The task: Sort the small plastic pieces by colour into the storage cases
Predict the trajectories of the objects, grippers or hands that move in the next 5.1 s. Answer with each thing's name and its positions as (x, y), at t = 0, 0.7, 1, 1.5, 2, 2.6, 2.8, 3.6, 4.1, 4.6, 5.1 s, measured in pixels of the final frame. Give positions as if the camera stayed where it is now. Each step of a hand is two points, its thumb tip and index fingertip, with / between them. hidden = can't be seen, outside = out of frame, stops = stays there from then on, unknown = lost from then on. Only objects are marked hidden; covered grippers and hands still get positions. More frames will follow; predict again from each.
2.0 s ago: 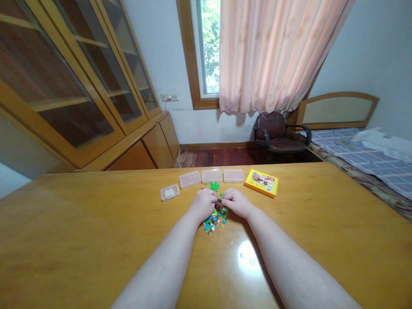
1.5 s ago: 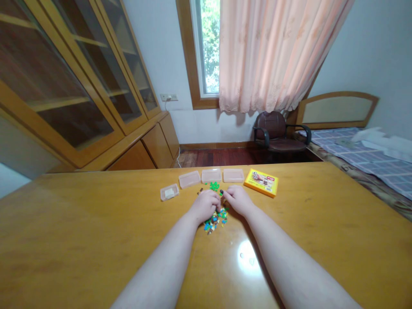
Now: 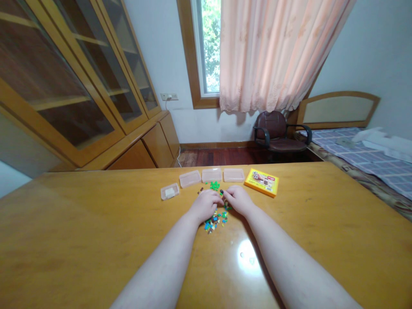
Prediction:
left hand: (216, 203)/(224, 207) (215, 201)/(222, 207) (211, 199)/(220, 196) (209, 196)/(214, 196) (205, 193)/(209, 188) (208, 195)/(212, 190) (208, 195)/(212, 188) (207, 193)/(206, 182) (206, 193)/(207, 182) (204, 194)/(210, 184) (220, 206)/(233, 205)
right hand: (223, 192)/(223, 202) (223, 192)/(223, 202) (222, 191)/(224, 201) (224, 190)/(225, 199) (223, 191)/(224, 196) (221, 196)/(220, 187) (221, 197)/(222, 184) (220, 194)/(222, 180) (222, 194)/(218, 187) (230, 184)/(225, 187) (232, 184)/(228, 190)

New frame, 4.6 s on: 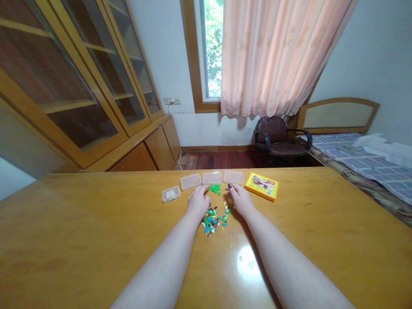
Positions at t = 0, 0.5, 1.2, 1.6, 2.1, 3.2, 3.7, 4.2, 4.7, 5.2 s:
left hand: (205, 197)/(211, 187) (220, 209)/(233, 209) (220, 207)/(228, 210) (218, 208)/(230, 209) (218, 210)/(229, 211) (219, 209)/(226, 213) (220, 207)/(228, 202) (213, 199)/(218, 195) (220, 212)/(229, 217) (216, 202)/(221, 196)

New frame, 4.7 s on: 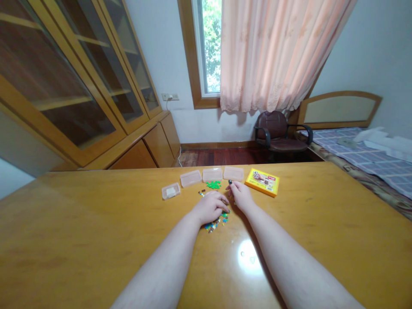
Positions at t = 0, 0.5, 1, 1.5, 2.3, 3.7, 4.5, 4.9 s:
left hand: (220, 208)/(230, 213) (216, 198)/(221, 193) (216, 203)/(226, 205) (217, 203)/(226, 206) (215, 198)/(222, 193) (217, 200)/(227, 199) (214, 199)/(220, 205) (200, 188)/(205, 182)
right hand: (230, 184)/(227, 190) (231, 184)/(227, 191) (229, 193)/(232, 192) (231, 200)/(230, 194) (228, 190)/(233, 200) (229, 189)/(226, 193) (222, 207)/(225, 199) (217, 205)/(216, 201)

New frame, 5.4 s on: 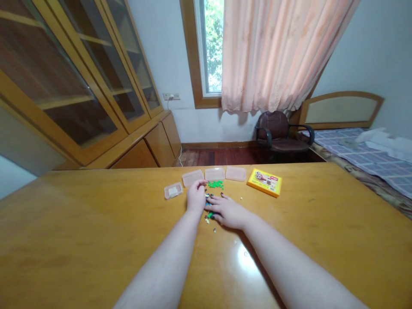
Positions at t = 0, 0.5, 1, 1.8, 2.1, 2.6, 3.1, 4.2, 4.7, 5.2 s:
pile of mixed-colour small plastic pieces: (210, 209) (210, 209) (212, 207) (214, 205) (224, 207) stops
left hand: (202, 187)/(206, 183) (206, 191)/(213, 188) (205, 189)/(210, 186) (207, 191)/(215, 189) (211, 193)/(218, 190) (211, 193)/(218, 190) (214, 196)/(223, 196) (214, 195)/(222, 195) (214, 195)/(222, 194) (212, 197)/(220, 200)
right hand: (213, 217)/(203, 209) (211, 213)/(206, 214) (209, 217)/(207, 198) (213, 206)/(215, 206) (227, 188)/(227, 190) (233, 191)/(227, 186) (230, 191)/(223, 188) (223, 198)/(227, 197) (228, 188)/(228, 190) (224, 189)/(225, 197)

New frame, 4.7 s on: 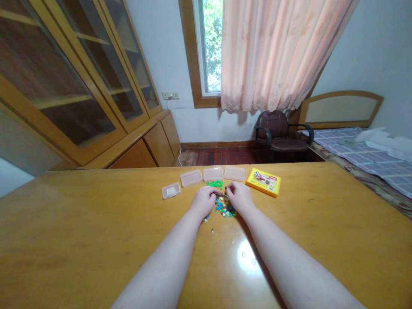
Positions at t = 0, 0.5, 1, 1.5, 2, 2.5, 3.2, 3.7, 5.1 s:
left hand: (213, 194)/(220, 194) (211, 196)/(219, 200) (212, 195)/(220, 194) (212, 195)/(221, 192) (214, 197)/(222, 197) (209, 196)/(213, 200) (211, 197)/(218, 198) stops
right hand: (227, 188)/(227, 190) (223, 189)/(224, 197) (222, 192)/(222, 198) (226, 188)/(226, 194) (225, 188)/(224, 195) (223, 189)/(224, 197) (221, 190)/(223, 200) (221, 191)/(221, 197) (219, 193)/(222, 200)

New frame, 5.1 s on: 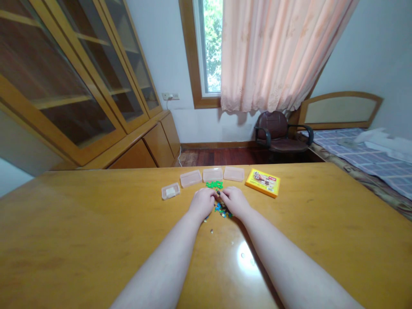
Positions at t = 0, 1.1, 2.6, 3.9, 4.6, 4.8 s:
right hand: (219, 194)/(221, 201) (221, 192)/(223, 203) (220, 192)/(220, 198) (222, 189)/(221, 193) (224, 189)/(225, 195) (225, 189)/(226, 196)

